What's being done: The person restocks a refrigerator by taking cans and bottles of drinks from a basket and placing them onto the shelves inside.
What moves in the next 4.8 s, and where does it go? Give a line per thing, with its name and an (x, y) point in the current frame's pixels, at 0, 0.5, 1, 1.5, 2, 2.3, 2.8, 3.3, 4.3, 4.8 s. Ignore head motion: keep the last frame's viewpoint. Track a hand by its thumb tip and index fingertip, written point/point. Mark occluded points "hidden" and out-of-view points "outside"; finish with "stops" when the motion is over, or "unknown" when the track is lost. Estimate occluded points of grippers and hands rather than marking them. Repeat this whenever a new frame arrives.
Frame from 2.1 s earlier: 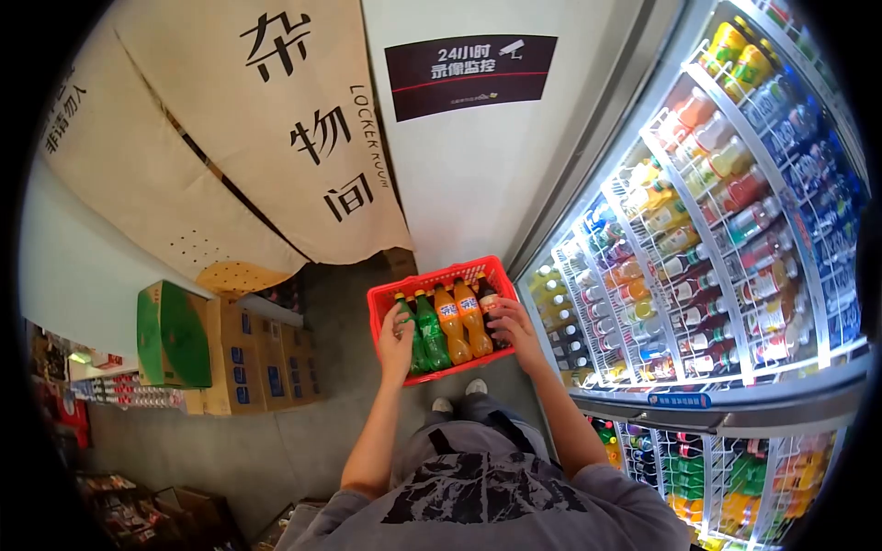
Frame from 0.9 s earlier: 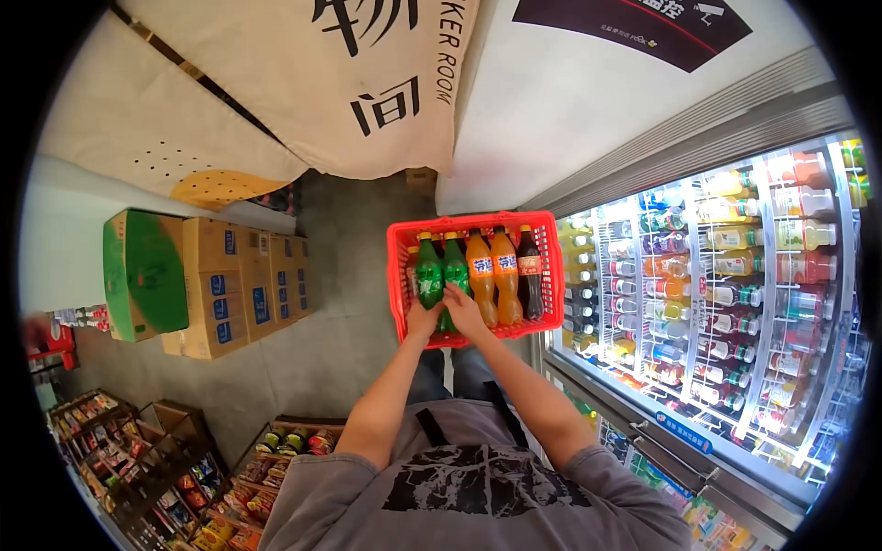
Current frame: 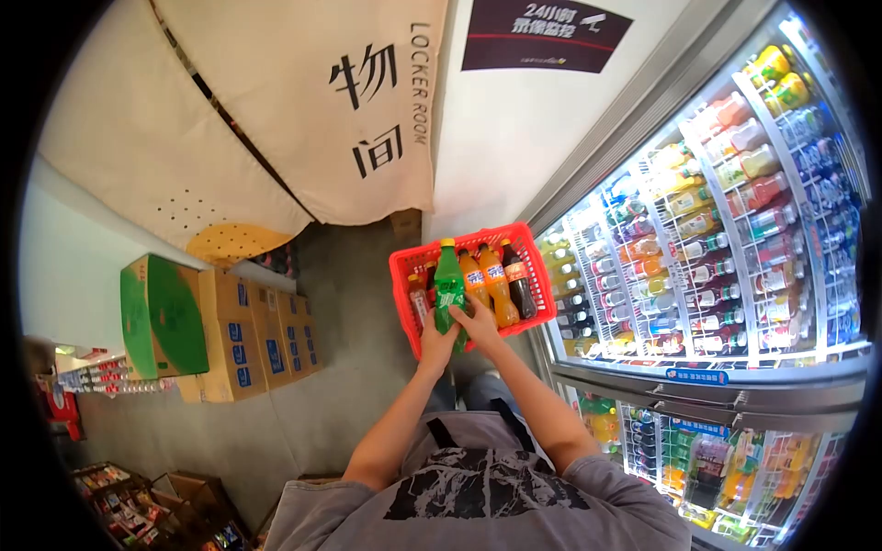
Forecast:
green Sprite bottle: (449, 289) (593, 330) (710, 420) (740, 452) (741, 456) (740, 445) (712, 496) outside outside (748, 535)
glass refrigerator door: (703, 466) (703, 466) (703, 466) (703, 466) (746, 472) (743, 484) (723, 522) outside outside outside
left hand: (457, 322)/(441, 306) (573, 331)/(565, 310) (679, 424)/(688, 384) (704, 448)/(719, 411) (701, 449)/(718, 412) (693, 443)/(710, 404) (668, 483)/(690, 447) outside/(633, 550) outside (718, 520)/(730, 502)
right hand: (450, 309)/(461, 294) (572, 339)/(582, 311) (679, 415)/(692, 394) (720, 445)/(720, 438) (735, 421)/(719, 425) (722, 435)/(705, 433) (673, 501)/(654, 502) outside outside (724, 522)/(727, 525)

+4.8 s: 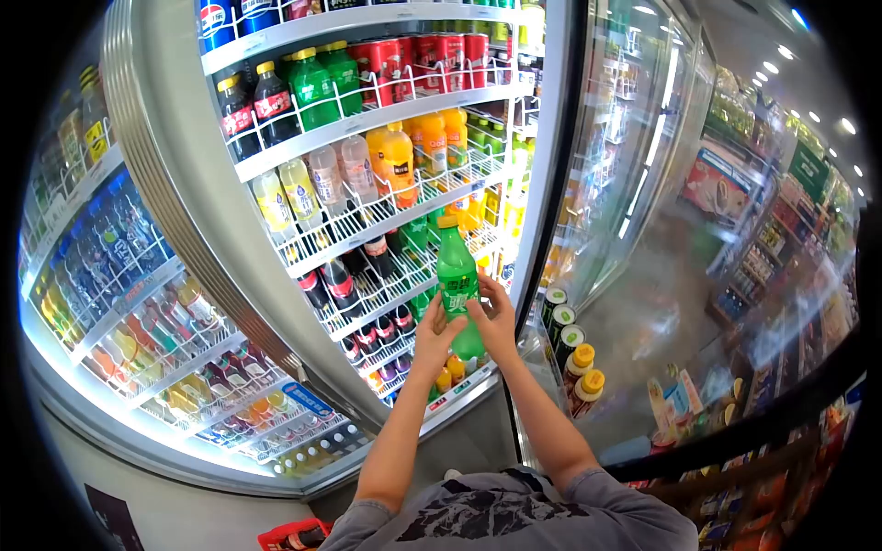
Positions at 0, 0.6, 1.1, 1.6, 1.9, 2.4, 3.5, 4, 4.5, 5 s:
green Sprite bottle: (459, 289) (453, 247) (441, 240) (431, 240) stops
left hand: (463, 319)/(442, 291) (451, 273)/(432, 242) (442, 246)/(431, 222) (433, 251)/(417, 233) (433, 241)/(418, 233) (429, 256)/(412, 236) (436, 374)/(429, 360) (361, 504)/(346, 491) outside outside
right hand: (467, 303)/(478, 278) (458, 266)/(465, 245) (446, 246)/(455, 225) (436, 244)/(444, 226) (433, 236)/(440, 222) (434, 242)/(451, 218) (471, 366)/(476, 336) (395, 470)/(380, 446) (317, 531)/(300, 515) outside

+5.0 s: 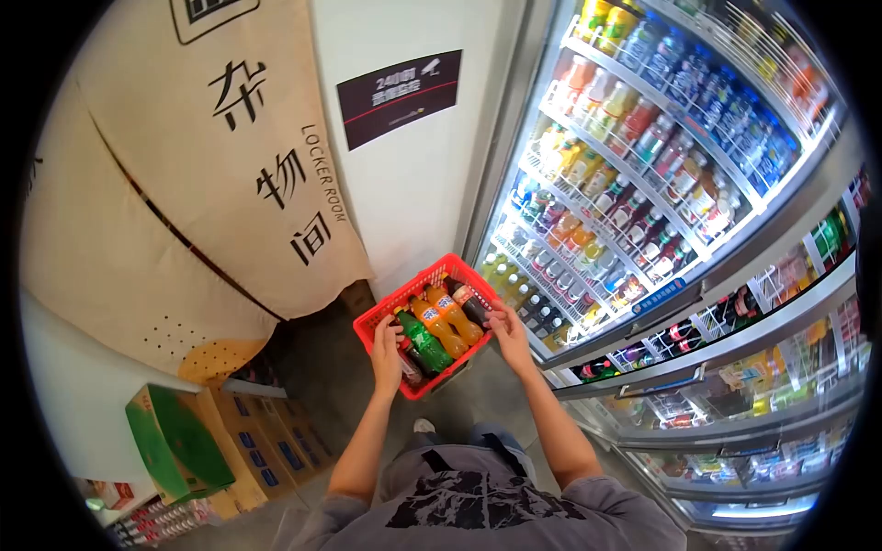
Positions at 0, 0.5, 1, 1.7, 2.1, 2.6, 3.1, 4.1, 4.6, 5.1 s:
green Sprite bottle: (423, 342) (423, 342) (417, 333) (419, 339) (414, 319) (500, 294) (644, 304) (669, 318) (649, 328) (699, 401)
glass refrigerator door: (717, 393) (717, 393) (717, 393) (717, 393) (717, 393) (717, 393) (717, 393) (764, 345) (762, 367) (752, 401)
left hand: (389, 329)/(391, 317) (392, 350)/(397, 345) (427, 352)/(423, 355) (431, 353)/(423, 355) (432, 351)/(413, 342) (481, 308)/(476, 287) (656, 318)/(654, 295) (675, 336)/(677, 303) (654, 343)/(658, 313) (700, 419)/(712, 390)
right hand: (492, 320)/(494, 303) (444, 328)/(442, 323) (431, 343)/(437, 337) (432, 350)/(436, 345) (422, 334)/(423, 312) (498, 312)/(512, 287) (642, 326)/(658, 305) (713, 308)/(699, 318) (708, 350)/(693, 360) (692, 451)/(671, 463)

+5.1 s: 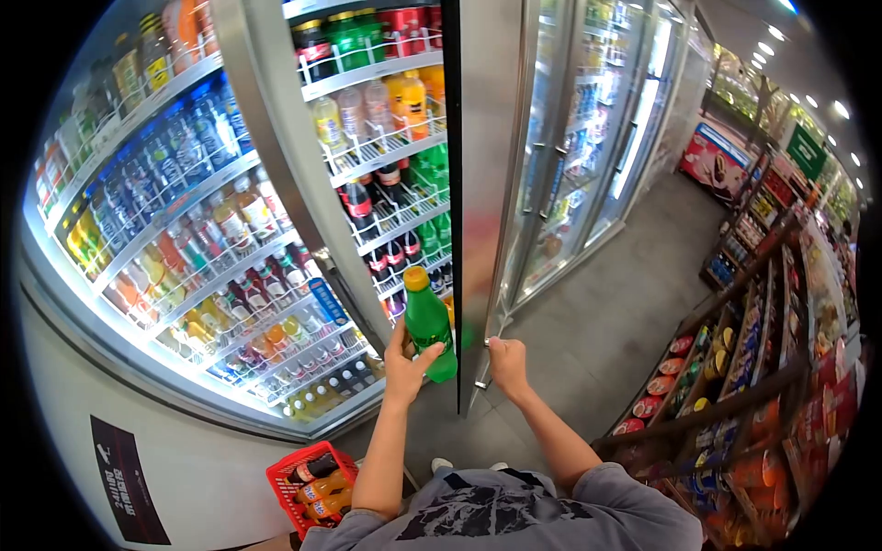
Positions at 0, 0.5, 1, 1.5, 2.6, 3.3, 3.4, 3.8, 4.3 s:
green Sprite bottle: (429, 325) (536, 345) (580, 326) (555, 273) (482, 182) (465, 146) (464, 148) (459, 159) (457, 157)
glass refrigerator door: (489, 193) (611, 224) (655, 203) stops
left hand: (442, 346)/(418, 311) (548, 366)/(527, 328) (590, 342)/(572, 311) (565, 286)/(548, 260) (483, 190)/(473, 174) (469, 156)/(455, 138) (468, 157)/(454, 140) (465, 166)/(451, 160) (465, 168)/(451, 157)
right hand: (491, 336)/(500, 358) (625, 347)/(618, 364) (708, 347)/(713, 345) (597, 275)/(605, 263) (488, 189)/(494, 179) (473, 154)/(477, 140) (473, 154)/(475, 140) (469, 169)/(470, 154) (465, 163)/(466, 148)

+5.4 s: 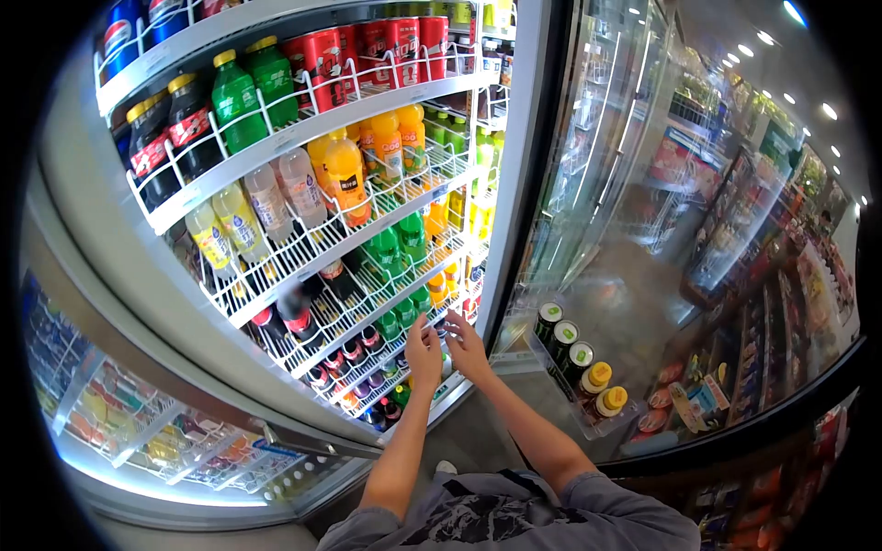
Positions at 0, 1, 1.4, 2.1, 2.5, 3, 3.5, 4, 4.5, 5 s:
orange Fanta bottle: hidden outside outside outside outside outside outside outside outside (275, 493)
left hand: (433, 331)/(423, 316) outside outside outside outside outside outside outside outside (308, 517)/(281, 501)
right hand: (449, 340)/(450, 313) (332, 521)/(316, 512) outside/(256, 549) outside outside outside outside outside outside (296, 476)/(290, 455)

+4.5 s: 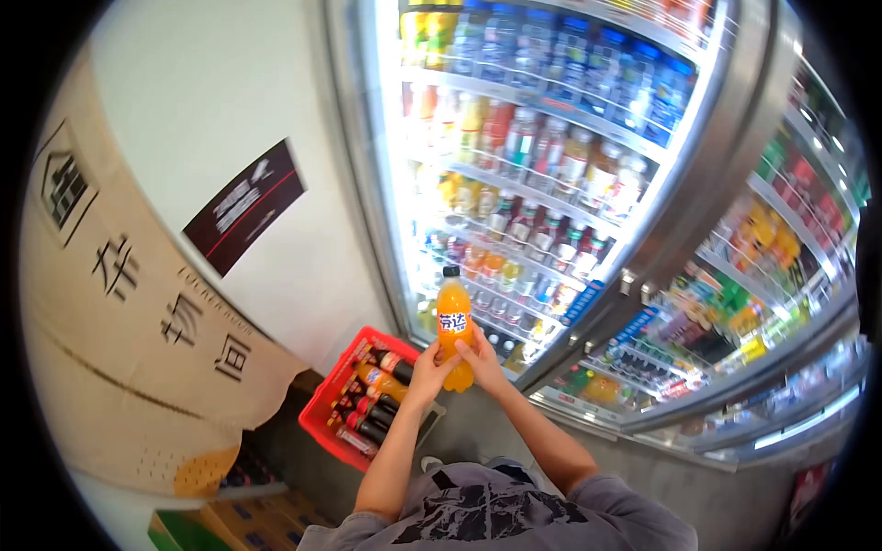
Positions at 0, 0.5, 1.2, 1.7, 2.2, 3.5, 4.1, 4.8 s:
orange Fanta bottle: (455, 329) (583, 313) (598, 315) (566, 341) (605, 415) (698, 513) (724, 368) (726, 358)
glass refrigerator door: (717, 296) (717, 296) (730, 294) (726, 308) (732, 343) (771, 489) stops
left hand: (461, 354)/(455, 337) (595, 347)/(585, 320) (606, 348)/(598, 324) (569, 374)/(566, 348) (600, 455)/(603, 427) (686, 538)/(692, 523) (717, 387)/(720, 370) (724, 369)/(724, 358)
right hand: (458, 343)/(462, 318) (633, 322)/(642, 310) (626, 299)/(621, 314) (627, 324)/(625, 337) (648, 430)/(627, 448) outside (723, 384)/(734, 376) (730, 370)/(740, 365)

